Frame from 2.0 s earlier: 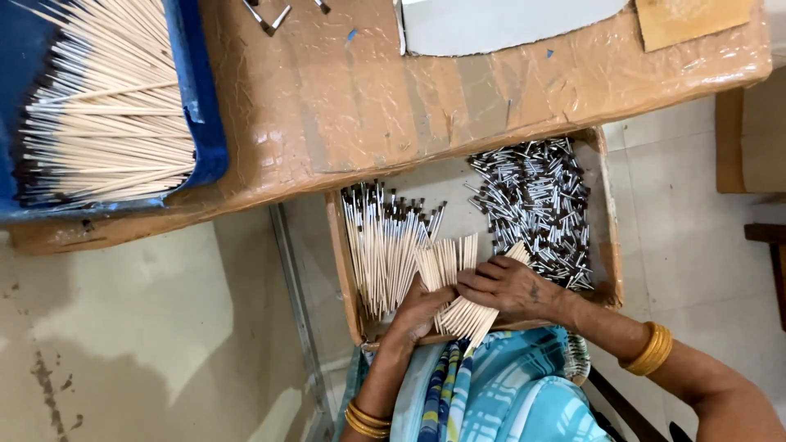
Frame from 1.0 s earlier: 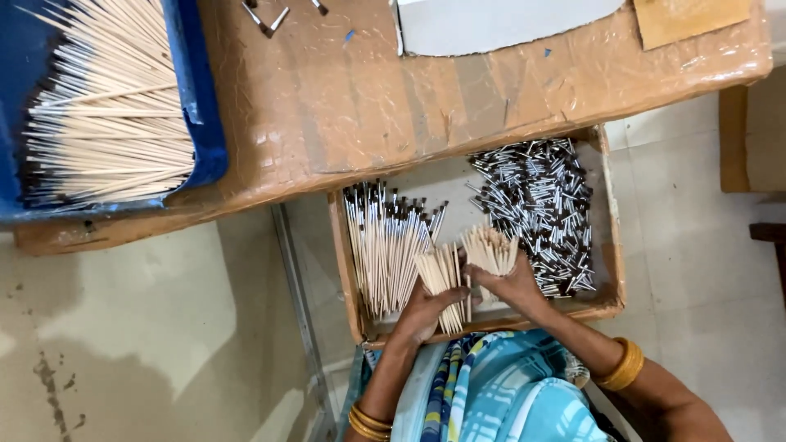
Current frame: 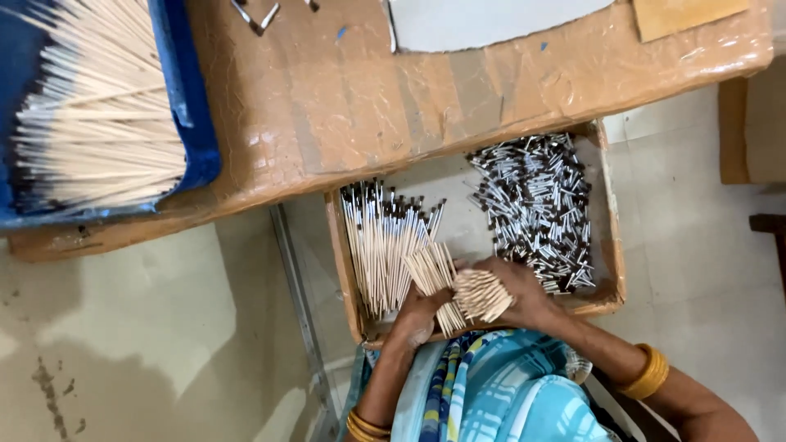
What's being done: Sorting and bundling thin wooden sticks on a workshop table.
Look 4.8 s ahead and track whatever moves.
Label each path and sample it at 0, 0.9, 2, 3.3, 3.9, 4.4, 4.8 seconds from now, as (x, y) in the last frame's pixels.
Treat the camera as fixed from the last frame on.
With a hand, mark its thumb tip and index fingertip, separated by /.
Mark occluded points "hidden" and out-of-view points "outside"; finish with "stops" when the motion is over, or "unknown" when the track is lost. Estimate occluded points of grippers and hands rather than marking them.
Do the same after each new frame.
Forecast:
large bundle of wooden sticks: (483, 292) (513, 265) (480, 305) (495, 259) (478, 311) (485, 305) (503, 257)
right hand: (480, 297)/(481, 258) (499, 277)/(499, 259) (487, 325)/(459, 287) (472, 276)/(476, 256) (474, 308)/(467, 279) (476, 301)/(464, 292) (482, 272)/(481, 250)

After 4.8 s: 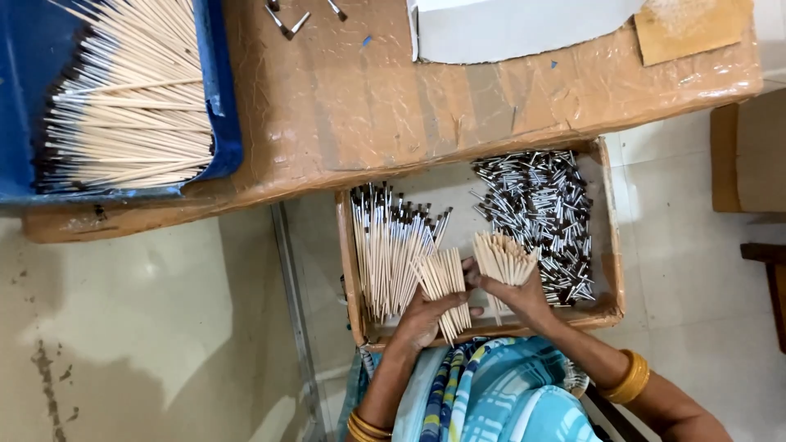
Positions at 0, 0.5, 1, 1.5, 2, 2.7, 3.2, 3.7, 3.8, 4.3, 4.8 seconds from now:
large bundle of wooden sticks: (504, 266) (495, 266) (481, 317) (515, 266) (489, 270) (509, 260) (512, 273) (481, 314) (480, 314) (504, 262) (496, 261)
right hand: (482, 280)/(482, 259) (474, 282)/(478, 261) (472, 318)/(471, 282) (487, 286)/(495, 262) (470, 286)/(471, 274) (485, 277)/(491, 251) (500, 298)/(497, 276) (481, 310)/(469, 284) (481, 318)/(468, 288) (480, 280)/(481, 254) (472, 281)/(478, 256)

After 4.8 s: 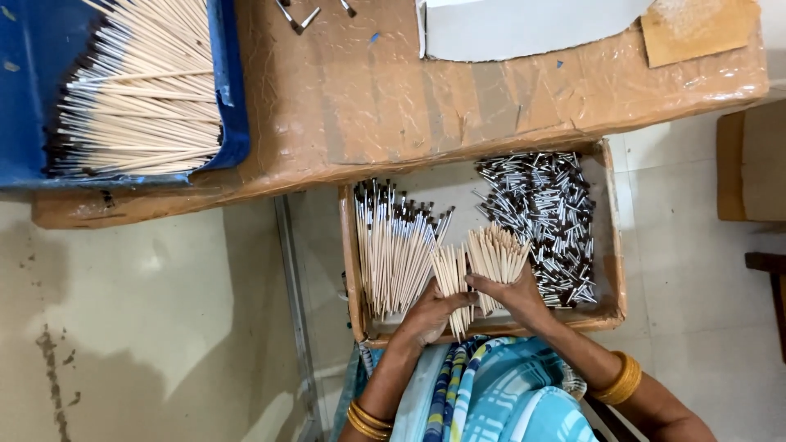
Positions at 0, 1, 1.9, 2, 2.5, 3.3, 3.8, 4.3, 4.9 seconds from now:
large bundle of wooden sticks: (497, 262) (507, 290) (520, 264) (516, 263) (500, 267) (496, 264) (487, 304) (479, 322) (495, 261)
small bundle of wooden sticks: (453, 287) (448, 291) (441, 289) (443, 288) (450, 291) (449, 292) (445, 295) (438, 281) (444, 288)
left hand: (473, 297)/(472, 274) (458, 298)/(475, 268) (456, 285)/(468, 257) (461, 287)/(469, 256) (462, 294)/(463, 269) (468, 292)/(472, 267) (462, 300)/(477, 270) (461, 288)/(474, 265) (462, 280)/(465, 255)
right hand: (472, 281)/(479, 257) (496, 298)/(505, 268) (495, 280)/(504, 258) (492, 282)/(497, 260) (478, 285)/(484, 262) (475, 280)/(479, 259) (474, 316)/(485, 274) (479, 313)/(465, 301) (473, 285)/(480, 255)

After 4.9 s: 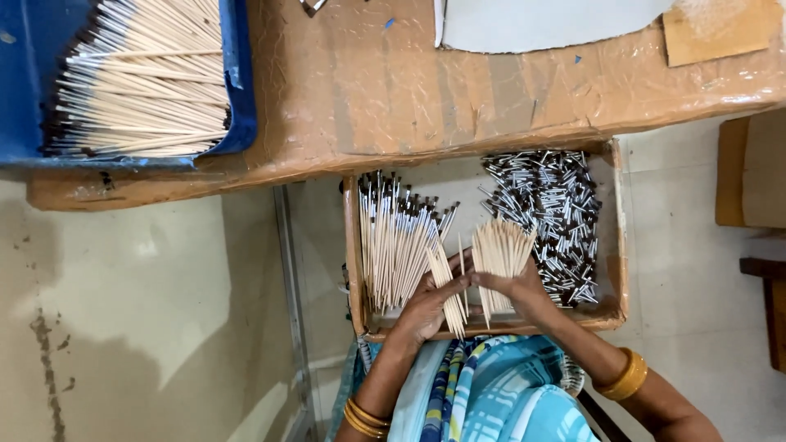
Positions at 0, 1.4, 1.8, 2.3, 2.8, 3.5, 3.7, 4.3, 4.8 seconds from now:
large bundle of wooden sticks: (500, 262) (519, 267) (518, 273) (523, 261) (500, 313) (503, 308) (514, 261) (538, 238) (481, 321)
small bundle of wooden sticks: (447, 286) (451, 281) (457, 279) (458, 279) (463, 275) (453, 285) (459, 285) (459, 286) (458, 266)
left hand: (466, 278)/(470, 253) (455, 268)/(460, 242) (468, 277)/(472, 255) (463, 270)/(475, 249) (471, 276)/(485, 253) (469, 286)/(482, 255) (473, 283)/(483, 254) (473, 281)/(486, 253) (474, 276)/(491, 255)
right hand: (476, 284)/(485, 254) (498, 282)/(505, 261) (501, 296)/(505, 268) (496, 279)/(504, 253) (486, 315)/(500, 275) (495, 292)/(497, 278) (488, 278)/(493, 259) (505, 254)/(514, 232) (473, 309)/(472, 287)

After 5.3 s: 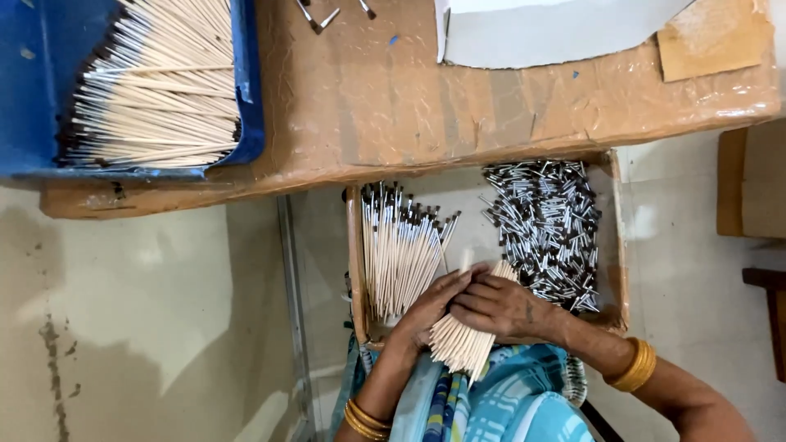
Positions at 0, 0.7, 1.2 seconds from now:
large bundle of wooden sticks: (473, 324) (518, 264) (509, 267)
left hand: (467, 276)/(486, 269) (444, 265)/(448, 267) (467, 279)/(462, 298)
right hand: (474, 320)/(456, 306) (495, 275)/(502, 258) (491, 281)/(494, 262)

